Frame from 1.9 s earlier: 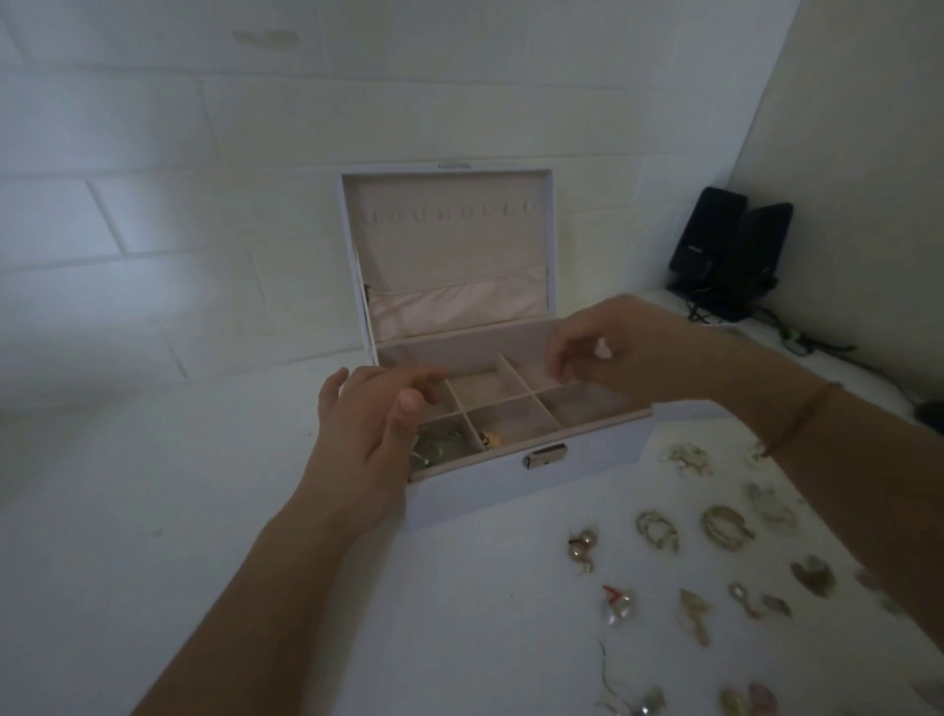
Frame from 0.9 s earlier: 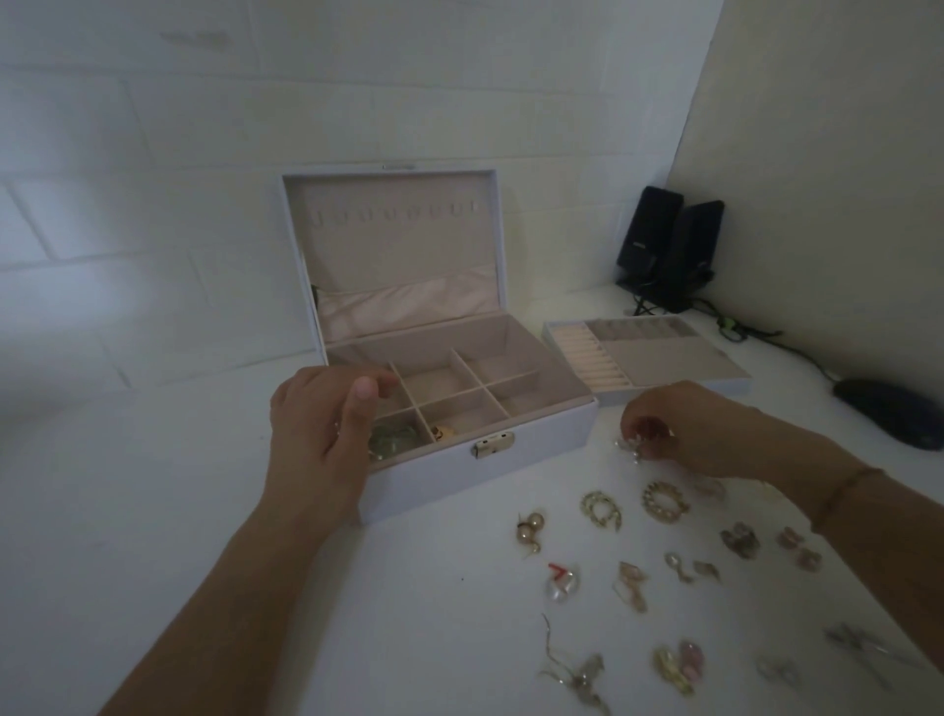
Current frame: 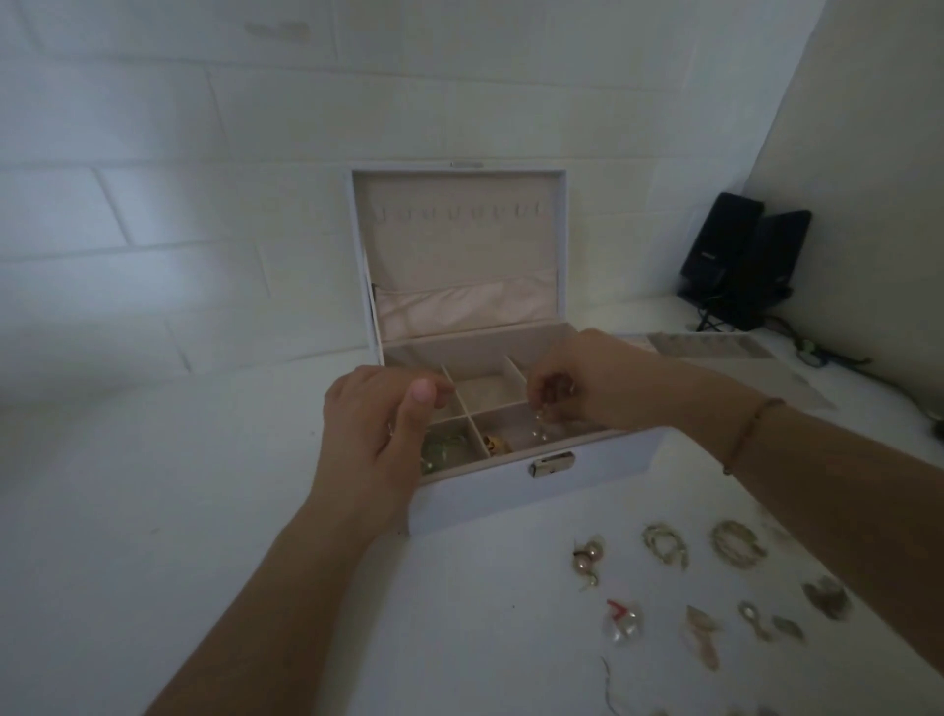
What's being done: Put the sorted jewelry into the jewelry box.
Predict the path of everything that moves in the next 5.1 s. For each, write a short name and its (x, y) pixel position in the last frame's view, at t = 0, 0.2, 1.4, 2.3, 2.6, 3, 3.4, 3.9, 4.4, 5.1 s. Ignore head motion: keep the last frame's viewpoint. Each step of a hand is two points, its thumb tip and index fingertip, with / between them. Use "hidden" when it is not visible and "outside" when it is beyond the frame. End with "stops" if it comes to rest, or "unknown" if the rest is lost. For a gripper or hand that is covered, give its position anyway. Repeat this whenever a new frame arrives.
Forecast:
pale pink earrings: (782, 526) (782, 526) (786, 517) (753, 422) (589, 397) (582, 410) (575, 423) stops
thick gold hoop earrings: (736, 543) (736, 543) (736, 543) (736, 543) (736, 543) (736, 543) (736, 544) (696, 420) (532, 372) (543, 383)
left hand: (413, 368)/(452, 391) (424, 377)/(456, 396) (608, 424)/(575, 418) (554, 370)/(562, 392) (536, 358)/(546, 377) (556, 367)/(553, 393) (561, 376)/(555, 403) (562, 383)/(559, 409) (564, 384)/(565, 411) (573, 392)/(570, 414)
right hand: (549, 413)/(537, 410) (551, 430)/(538, 435) (793, 496)/(759, 487) (747, 426)/(742, 418) (594, 399)/(583, 392) (630, 401)/(608, 402) (722, 517)/(697, 495) (688, 407)/(676, 415) (530, 360)/(537, 359) (682, 567)/(625, 530)

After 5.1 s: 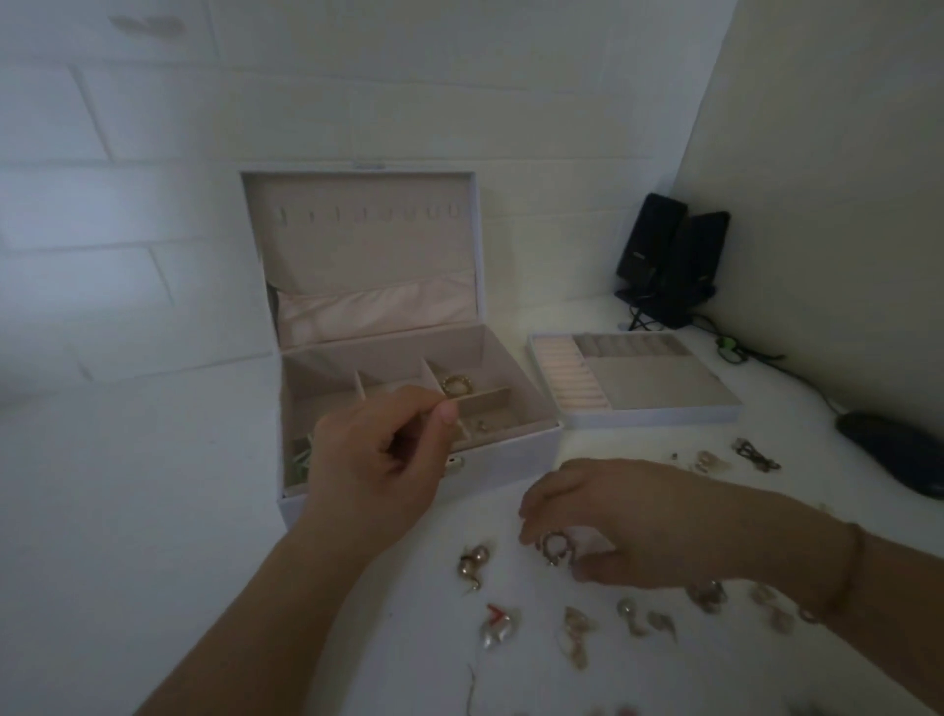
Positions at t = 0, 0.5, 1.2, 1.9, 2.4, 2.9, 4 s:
twisted gold hoop earrings: (556, 546) (563, 541) (550, 416) (474, 382) stops
left hand: (439, 397)/(446, 419) (433, 395)/(441, 417) (430, 388)/(442, 417) (432, 389)/(440, 415) (450, 401)/(457, 424) (455, 407)/(447, 426) (384, 365)/(405, 378)
right hand: (563, 568)/(512, 533) (567, 552)/(542, 538) (557, 411)/(531, 431) (502, 387)/(496, 402) (722, 408)/(697, 406) (728, 525)/(708, 488) (393, 386)/(418, 391)

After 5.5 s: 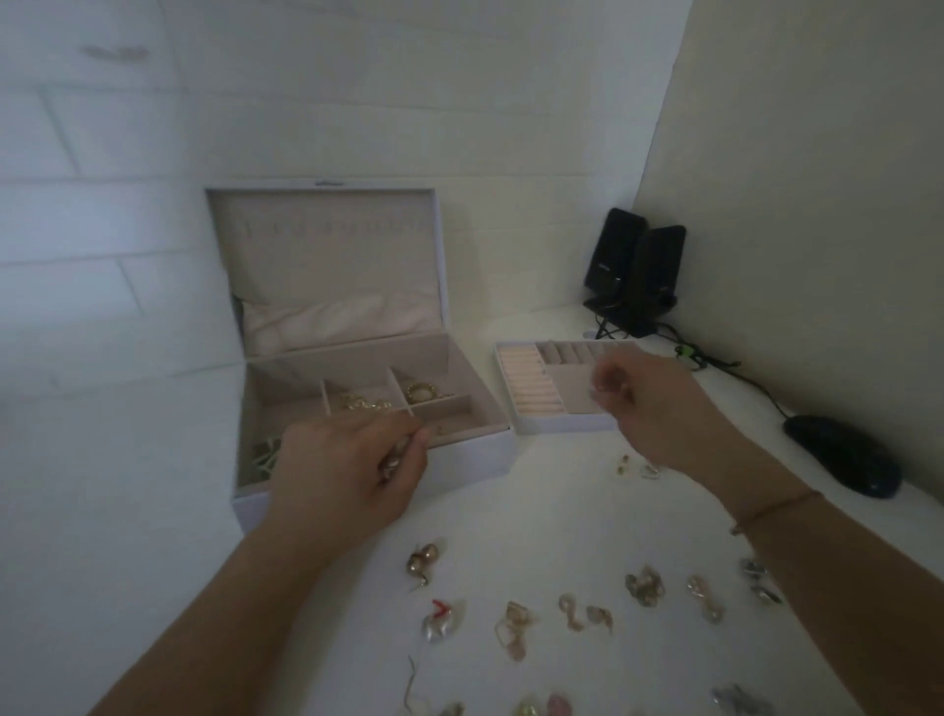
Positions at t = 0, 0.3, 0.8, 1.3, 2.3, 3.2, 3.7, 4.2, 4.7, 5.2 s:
black earrings: (612, 384) (351, 350) (306, 381) stops
divided jewelry tray: (586, 384) (586, 384) (586, 384) (586, 384) (596, 383) (605, 434) stops
beige tray cover flap: (583, 388) (583, 388) (583, 388) (583, 388) (629, 389) (579, 342) (523, 400) (506, 405) (483, 395) (482, 392)
small shiny stud earrings: (622, 464) (622, 464) (622, 464) (622, 464) (622, 464) (622, 464) (605, 490) (586, 518) (658, 397) (649, 404)
left hand: (417, 422)/(408, 445) (398, 430)/(397, 450) (403, 430)/(400, 451) (426, 498)/(412, 458) (586, 419)/(581, 389) (548, 426)/(531, 331) (462, 403)/(482, 399) (432, 399)/(459, 386) (540, 471)/(533, 464) (537, 468)/(531, 475)
right hand: (602, 391)/(599, 390) (337, 376)/(329, 367) (284, 402)/(288, 398) (606, 417)/(607, 402) (680, 389)/(672, 392) (626, 323)/(596, 328) (605, 463)/(629, 463) (627, 537)/(595, 528) (660, 395)/(658, 398) (673, 425)/(675, 427)

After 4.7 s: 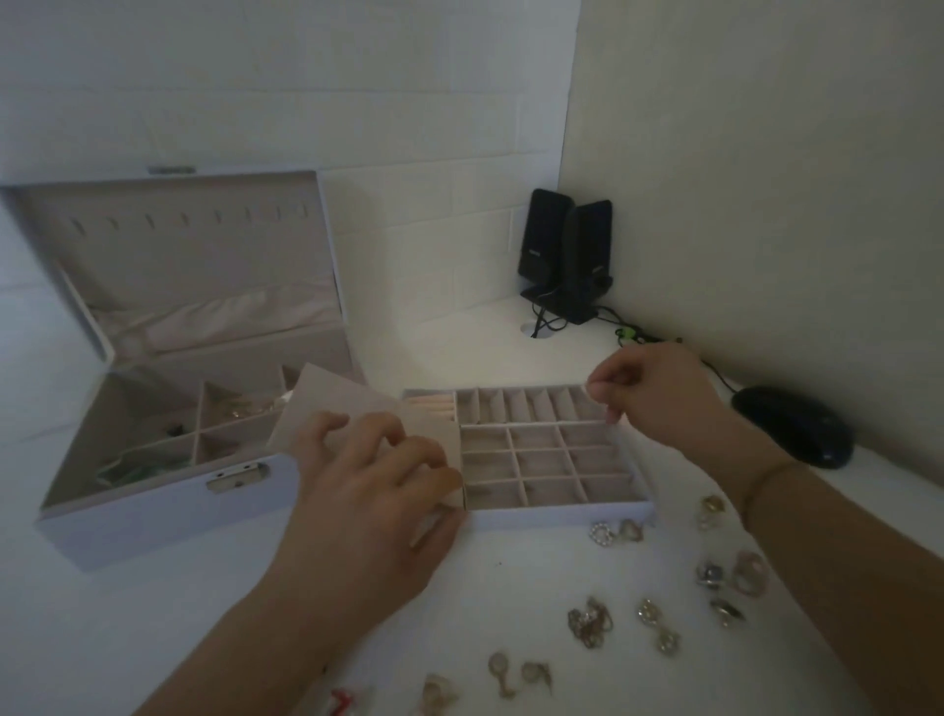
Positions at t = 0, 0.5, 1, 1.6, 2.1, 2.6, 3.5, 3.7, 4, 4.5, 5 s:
beige tray cover flap: (369, 425) (373, 420) (388, 421) (387, 423) (388, 425) (388, 426) (387, 428) (391, 429) (393, 428) (374, 425) (368, 427)
openwork heart earring: (602, 533) (602, 533) (588, 542) (611, 491) hidden hidden (596, 435) stops
openwork heart earring: (630, 530) (630, 530) (630, 530) (630, 530) (590, 533) (587, 532) (609, 438) stops
small yellow gold earrings: (711, 511) (711, 511) (711, 511) (711, 511) (711, 511) (711, 511) (711, 511) (711, 511) (703, 507) (572, 413) (567, 412)
right hand: (594, 388)/(592, 392) (605, 423)/(606, 427) (580, 528)/(572, 528) (609, 491)/(595, 491) (594, 524)/(582, 522) (597, 531)/(581, 526) (670, 430)/(671, 425) (695, 549)/(692, 502) (686, 533)/(684, 524) (572, 429)/(560, 417) (574, 383)/(567, 370)

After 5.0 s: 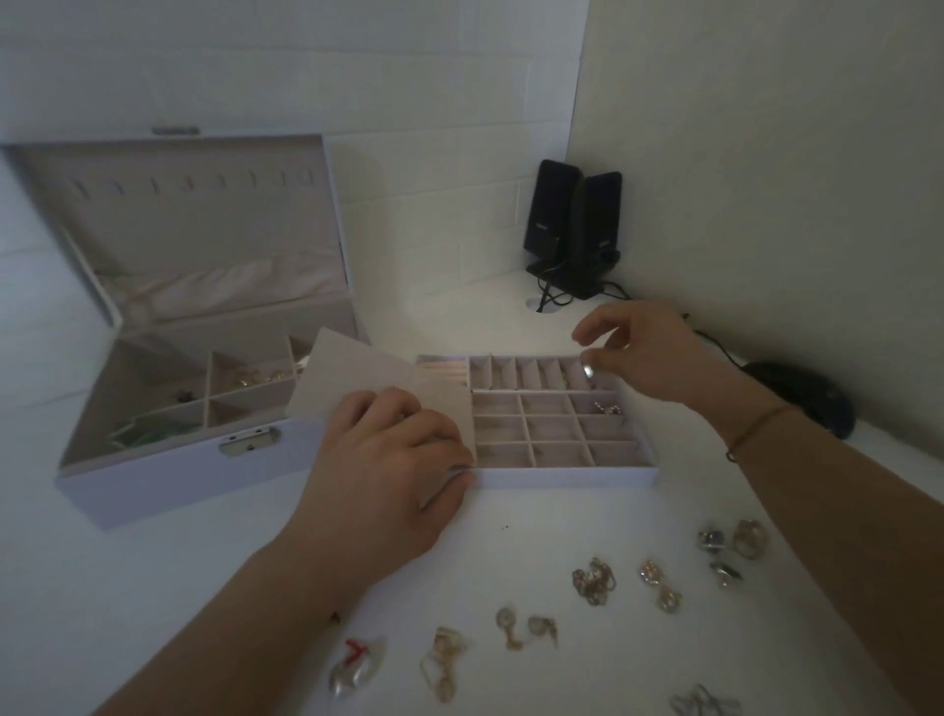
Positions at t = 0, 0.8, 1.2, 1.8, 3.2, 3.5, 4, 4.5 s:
dark bronze earrings: (593, 580) (584, 553) (563, 374) (536, 407) stops
gold crystal earrings: (659, 586) (659, 586) (659, 586) (659, 586) (552, 368) (546, 379) stops
chunky silver earrings: (717, 555) (717, 555) (717, 555) (717, 555) (717, 555) (717, 555) (717, 555) (695, 547)
right hand: (580, 355)/(574, 341) (572, 568)/(567, 564) (557, 374)/(548, 371) (600, 503)/(580, 472) (542, 361)/(541, 359) (550, 361)/(552, 362) (690, 516)/(675, 481) (682, 574)/(673, 542)

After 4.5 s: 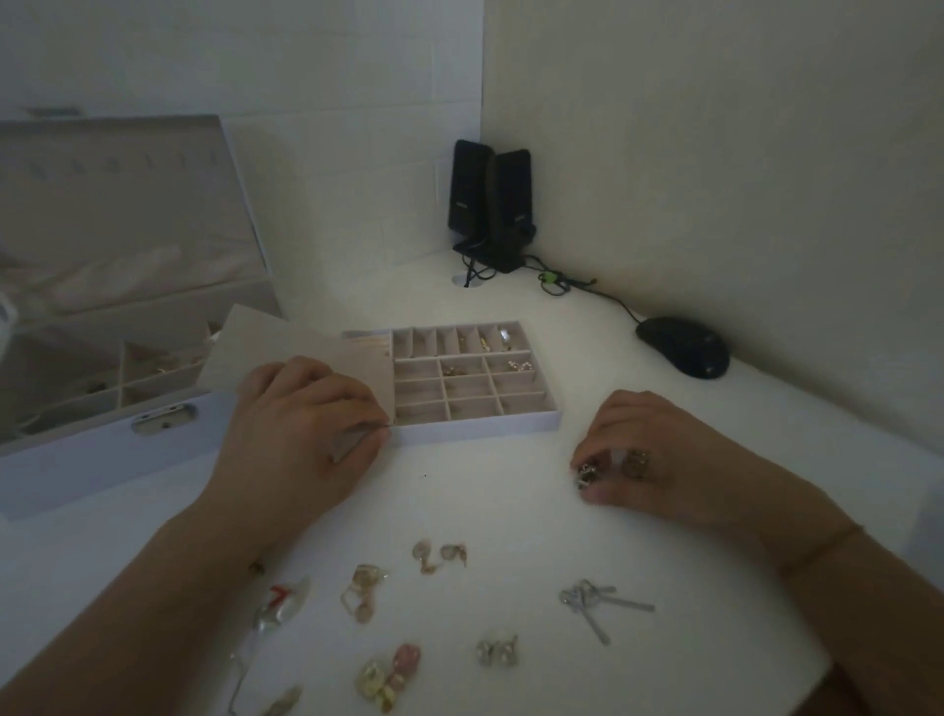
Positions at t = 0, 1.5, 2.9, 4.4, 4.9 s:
chunky silver earrings: (588, 474) (413, 373) stops
round drop earrings: (438, 555) (438, 555) (426, 553) (512, 370) (511, 388)
right hand: (575, 495)/(572, 473) (421, 377)/(391, 369) (421, 562)/(402, 550) (511, 368)/(521, 374) (602, 432)/(600, 406)

